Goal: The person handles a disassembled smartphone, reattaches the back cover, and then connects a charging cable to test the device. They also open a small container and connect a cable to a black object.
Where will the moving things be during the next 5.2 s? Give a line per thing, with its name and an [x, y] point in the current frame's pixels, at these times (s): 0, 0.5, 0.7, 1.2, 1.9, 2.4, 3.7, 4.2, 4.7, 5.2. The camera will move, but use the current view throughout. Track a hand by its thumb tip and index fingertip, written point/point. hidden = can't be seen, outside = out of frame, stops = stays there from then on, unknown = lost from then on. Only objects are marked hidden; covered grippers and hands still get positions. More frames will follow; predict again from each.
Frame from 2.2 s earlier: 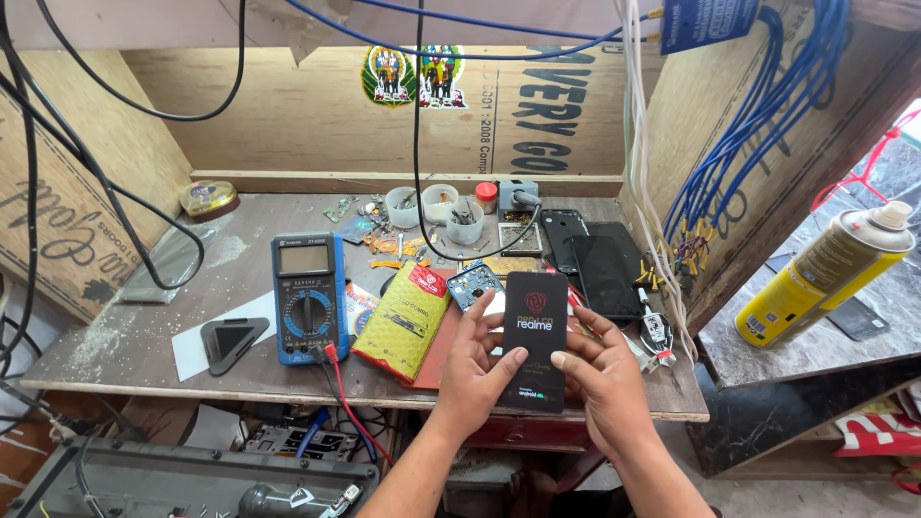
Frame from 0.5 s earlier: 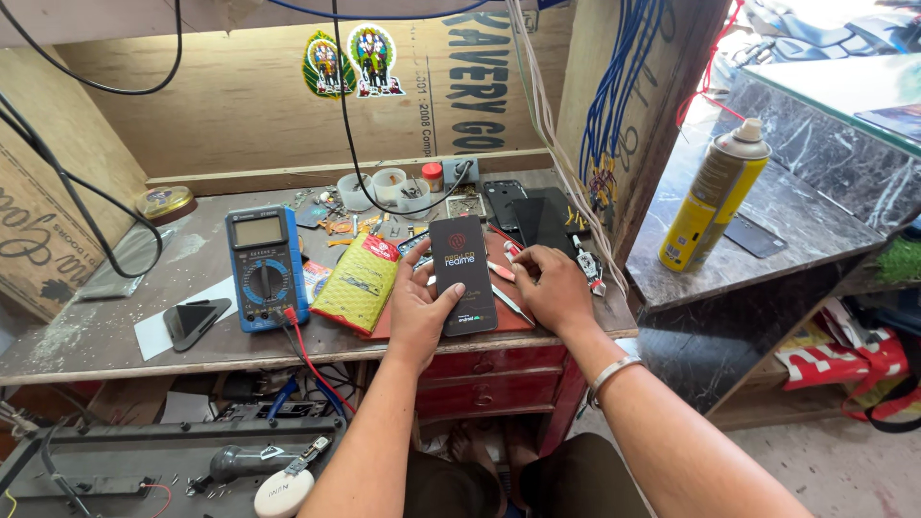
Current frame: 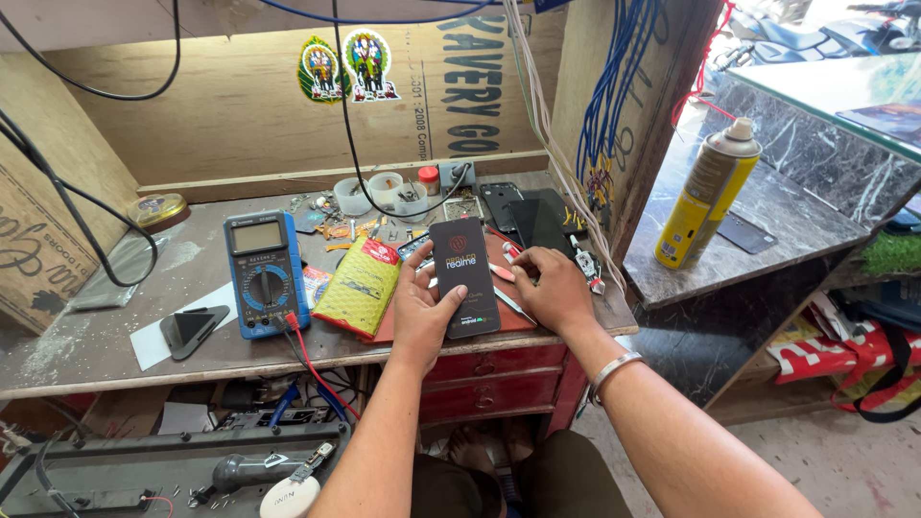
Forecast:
smartphone with black realme screen: [465, 278] [455, 280] [458, 276] [458, 280] [446, 285] [451, 282] [370, 277] [377, 284] [373, 279] [370, 270]
yellow bubble-wrap packet: [358, 286] [358, 286] [358, 286] [358, 286] [358, 286] [358, 286] [378, 291] [363, 279] [367, 287] [385, 285]
left hand: [465, 290]/[433, 243] [466, 287]/[434, 239] [477, 286]/[444, 239] [478, 288]/[448, 240] [463, 293]/[436, 245] [452, 297]/[405, 242] [383, 272]/[378, 237] [386, 278]/[378, 246] [387, 266]/[377, 237] [386, 269]/[366, 235]

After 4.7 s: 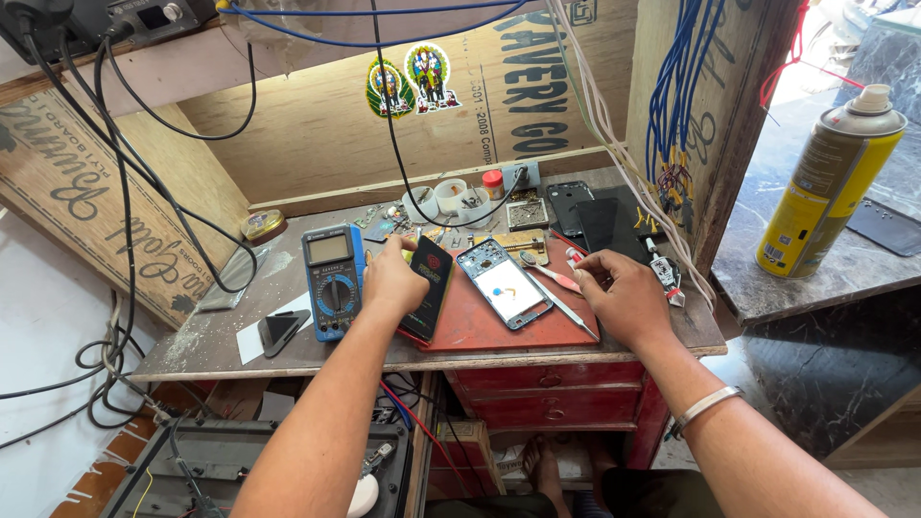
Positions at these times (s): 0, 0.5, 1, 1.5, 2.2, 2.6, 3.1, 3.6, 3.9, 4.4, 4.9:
smartphone with black realme screen: [426, 288] [422, 279] [442, 300] [451, 302] [444, 298] stops
blue phone frame with silver plate: [502, 283] [502, 283] [502, 283] [502, 283] [502, 283] [502, 283] [482, 275] [485, 263] [541, 227] [557, 228] [558, 229]
yellow bubble-wrap packet: [424, 295] [440, 294] [436, 306] [443, 308] [422, 301] stops
left hand: [420, 279]/[410, 248] [417, 283]/[398, 247] [437, 304]/[412, 266] [437, 309]/[427, 274] [420, 299]/[410, 283] [377, 280]/[388, 281] [350, 282]/[366, 290] [349, 285]/[365, 294] [348, 283]/[362, 293] [351, 280]/[366, 292] [373, 281]/[370, 282]
right hand: [578, 273]/[582, 268] [576, 273]/[580, 268] [573, 274]/[577, 269] [569, 271]/[573, 269] [564, 268]/[569, 265] [549, 263]/[556, 264] [455, 320]/[480, 258] [464, 299]/[492, 242] [514, 260]/[551, 211] [529, 255]/[574, 212] [428, 312]/[442, 274]

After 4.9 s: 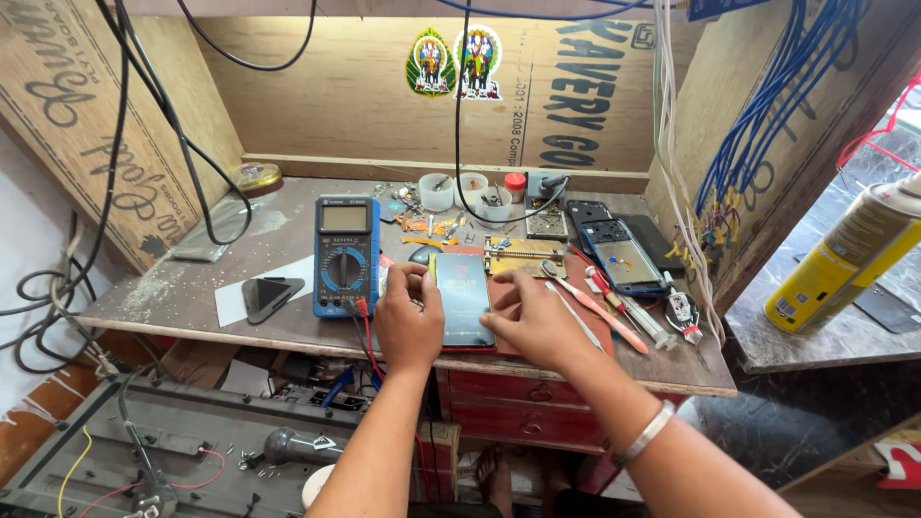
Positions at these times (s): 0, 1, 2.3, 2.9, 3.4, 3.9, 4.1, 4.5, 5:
smartphone with black realme screen: [463, 299] [449, 303] [530, 276] [535, 272] [537, 268] [508, 269] [501, 262] [515, 263] [507, 268]
yellow bubble-wrap packet: [450, 299] [450, 299] [499, 311] [515, 318] [521, 325] stops
left hand: [428, 275]/[423, 275] [427, 290]/[420, 281] [490, 330]/[485, 312] [508, 358]/[506, 337] [495, 330]/[483, 326] [492, 325]/[480, 327] [482, 322]/[473, 324] [497, 303]/[483, 301] [512, 283]/[507, 265]
right hand: [483, 320]/[498, 280] [459, 334]/[470, 321] [543, 289]/[552, 266] [547, 284]/[557, 263] [552, 274]/[564, 258] [528, 281]/[533, 260] [511, 282]/[517, 255] [525, 287]/[532, 260] [520, 291]/[526, 262]

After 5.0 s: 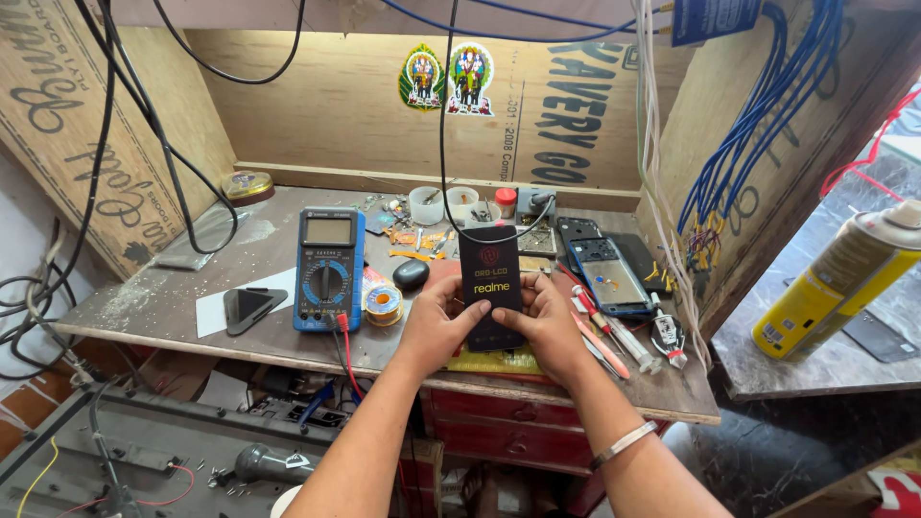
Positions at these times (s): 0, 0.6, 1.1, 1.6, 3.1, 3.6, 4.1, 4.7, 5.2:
smartphone with black realme screen: [491, 288] [487, 288] [481, 289] [471, 298] [465, 301] [465, 299] [463, 296] [467, 294] [468, 290]
left hand: [488, 306]/[485, 288] [476, 309]/[477, 289] [470, 303]/[472, 288] [462, 311]/[464, 292] [456, 313]/[455, 297] [455, 311]/[454, 294] [454, 309]/[454, 293] stops
right hand: [496, 315]/[504, 285] [489, 315]/[498, 285] [501, 303]/[515, 269] [501, 354]/[522, 317] unknown

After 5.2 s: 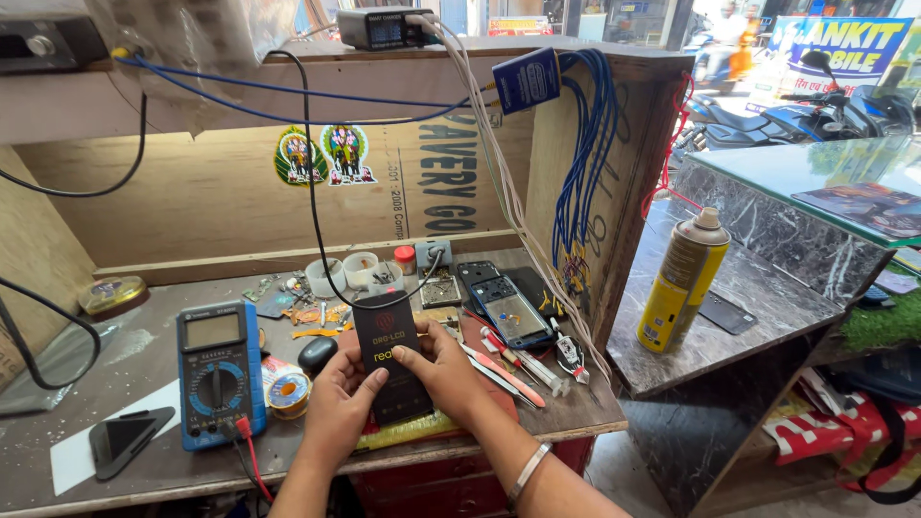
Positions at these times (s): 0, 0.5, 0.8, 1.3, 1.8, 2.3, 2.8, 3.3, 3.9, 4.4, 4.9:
right hand: [398, 350]/[399, 332] [405, 343]/[402, 329] [406, 346]/[404, 329] [408, 348]/[406, 331] [403, 349]/[401, 334] [411, 345]/[403, 332] stops

